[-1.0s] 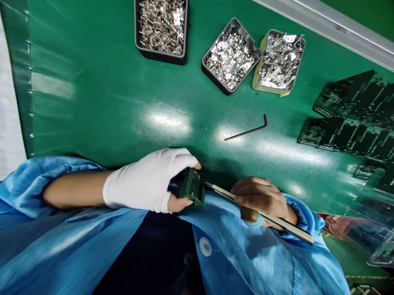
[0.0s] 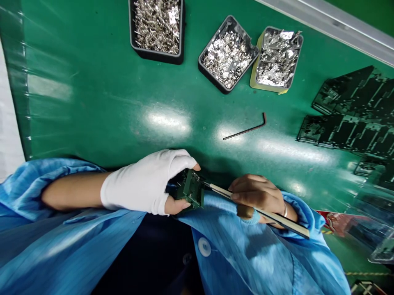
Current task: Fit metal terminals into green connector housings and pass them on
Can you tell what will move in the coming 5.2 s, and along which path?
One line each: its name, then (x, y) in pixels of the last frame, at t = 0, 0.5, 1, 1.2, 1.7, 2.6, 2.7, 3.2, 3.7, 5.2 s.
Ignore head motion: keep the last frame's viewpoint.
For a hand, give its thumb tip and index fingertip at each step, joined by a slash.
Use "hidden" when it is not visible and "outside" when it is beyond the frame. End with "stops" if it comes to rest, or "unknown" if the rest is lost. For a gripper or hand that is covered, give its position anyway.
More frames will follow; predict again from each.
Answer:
green connector housing: (188, 188) (188, 189) (188, 189) (188, 190) (189, 189) (196, 178) (197, 174) (194, 165) (192, 178) (193, 170)
cream utility knife: (257, 208) (260, 207) (258, 211) (260, 199) (261, 200) (245, 152) (244, 150) (271, 174) (248, 234) (218, 218)
left hand: (189, 199)/(197, 172) (189, 202)/(197, 174) (190, 202)/(197, 173) (189, 203)/(197, 175) (190, 201)/(198, 172) (193, 190)/(203, 159) (191, 182)/(201, 161) (200, 194)/(198, 142) (198, 210)/(199, 153) (199, 189)/(200, 152)
right hand: (248, 220)/(232, 206) (250, 217)/(234, 206) (246, 219)/(231, 208) (242, 204)/(237, 201) (245, 204)/(241, 203) (238, 157)/(229, 145) (238, 156)/(230, 141) (250, 174)/(250, 165) (228, 220)/(220, 215) (215, 214)/(204, 205)

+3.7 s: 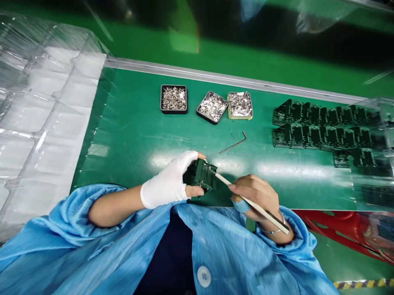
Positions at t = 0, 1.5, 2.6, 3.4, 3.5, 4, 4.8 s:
green connector housing: (202, 175) (201, 173) (201, 172) (201, 176) (202, 176) (202, 182) (202, 188)
cream utility knife: (249, 202) (227, 206) (227, 205) (268, 173) (281, 173) (275, 180) (266, 182)
left hand: (209, 191)/(204, 160) (208, 186)/(204, 160) (207, 184)/(203, 161) (201, 188)/(206, 163) (202, 188)/(207, 163) (204, 193)/(209, 169) (206, 197)/(209, 179)
right hand: (234, 199)/(226, 190) (224, 203)/(214, 196) (223, 201)/(212, 196) (252, 168)/(248, 164) (260, 167)/(254, 161) (258, 181)/(241, 167) (243, 187)/(237, 185)

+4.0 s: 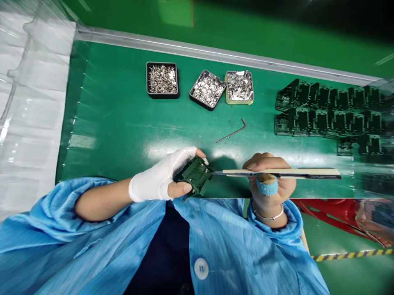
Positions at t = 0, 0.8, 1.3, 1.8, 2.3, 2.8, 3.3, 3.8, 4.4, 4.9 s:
green connector housing: (195, 175) (197, 181) (197, 182) (196, 184) stops
cream utility knife: (277, 173) (267, 176) (268, 179) (267, 188) (268, 202) (262, 194) (259, 192) (257, 185) (255, 186) (272, 182)
left hand: (197, 188)/(204, 161) (200, 192)/(205, 171) (199, 194)/(205, 172) (200, 196)/(205, 174) (199, 195)/(207, 175) (201, 200)/(206, 180) stops
right hand: (258, 174)/(239, 158) (241, 181)/(234, 179) (242, 185)/(234, 182) (240, 195)/(232, 189) (242, 210)/(230, 201) (238, 204)/(229, 199) (239, 206)/(232, 202) (238, 197)/(234, 194) (243, 203)/(235, 198) (261, 201)/(253, 188)

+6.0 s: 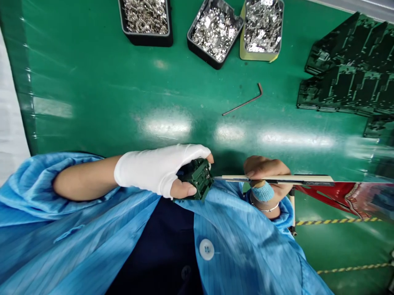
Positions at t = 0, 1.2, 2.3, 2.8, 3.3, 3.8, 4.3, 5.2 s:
green connector housing: (198, 178) (196, 183) (195, 188) (195, 188) stops
cream utility knife: (274, 178) (264, 191) (262, 188) (261, 201) (259, 204) (257, 207) (255, 198) (250, 193)
left hand: (200, 195)/(209, 167) (199, 198)/(209, 173) (201, 200)/(207, 177) (198, 196)/(207, 177) (201, 199)/(206, 177) (195, 201)/(206, 181) (195, 202)/(205, 182) (200, 199)/(205, 182)
right hand: (252, 183)/(248, 179) (238, 196)/(235, 191) (253, 189)/(250, 187) (243, 205)/(239, 199) unknown

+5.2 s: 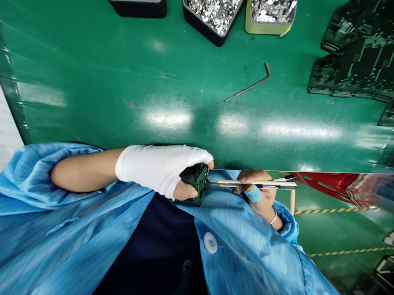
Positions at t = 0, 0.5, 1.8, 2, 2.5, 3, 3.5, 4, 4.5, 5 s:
green connector housing: (195, 182) (195, 181) (197, 176) (197, 172) (193, 163) (199, 156) (201, 157) (201, 153) (201, 153) (201, 157)
cream utility knife: (253, 184) (257, 193) (259, 138) (259, 132) (256, 121) stops
left hand: (200, 191)/(206, 173) (201, 191)/(206, 173) (196, 190)/(212, 163) (197, 193)/(214, 154) (197, 191)/(215, 143) (204, 175)/(212, 138) (204, 174)/(213, 145) (203, 175)/(210, 134) (202, 174)/(209, 132) (204, 178)/(212, 137)
right hand: (244, 187)/(242, 183) (242, 196)/(240, 191) unknown

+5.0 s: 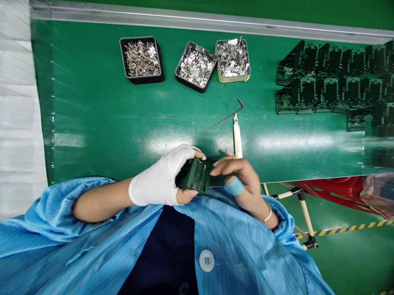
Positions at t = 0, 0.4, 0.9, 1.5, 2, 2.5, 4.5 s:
green connector housing: (195, 175) (194, 173) (196, 177) (195, 177) (195, 177) (196, 179) (197, 192)
cream utility knife: (238, 140) (238, 140) (238, 140) (238, 140) (240, 147) (270, 182) (268, 194)
left hand: (199, 194)/(203, 158) (197, 191)/(201, 156) (198, 188)/(204, 167) (199, 192)/(204, 164) (198, 194)/(203, 165) (198, 197)/(205, 168) (197, 205)/(209, 179)
right hand: (226, 180)/(224, 176) (220, 185)/(215, 177) (230, 186)/(218, 177) (242, 168)/(234, 163) (241, 156)/(238, 138) (265, 195)/(260, 188) (265, 208)/(255, 201)

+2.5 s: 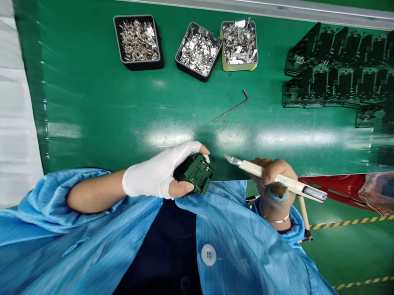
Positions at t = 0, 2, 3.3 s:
green connector housing: (196, 173) (198, 186) (198, 187)
cream utility knife: (275, 178) (272, 190) hidden
left hand: (199, 192)/(206, 162) (198, 199)/(210, 174) (200, 200)/(209, 174)
right hand: (270, 192)/(263, 184) (269, 205)/(257, 197) unknown

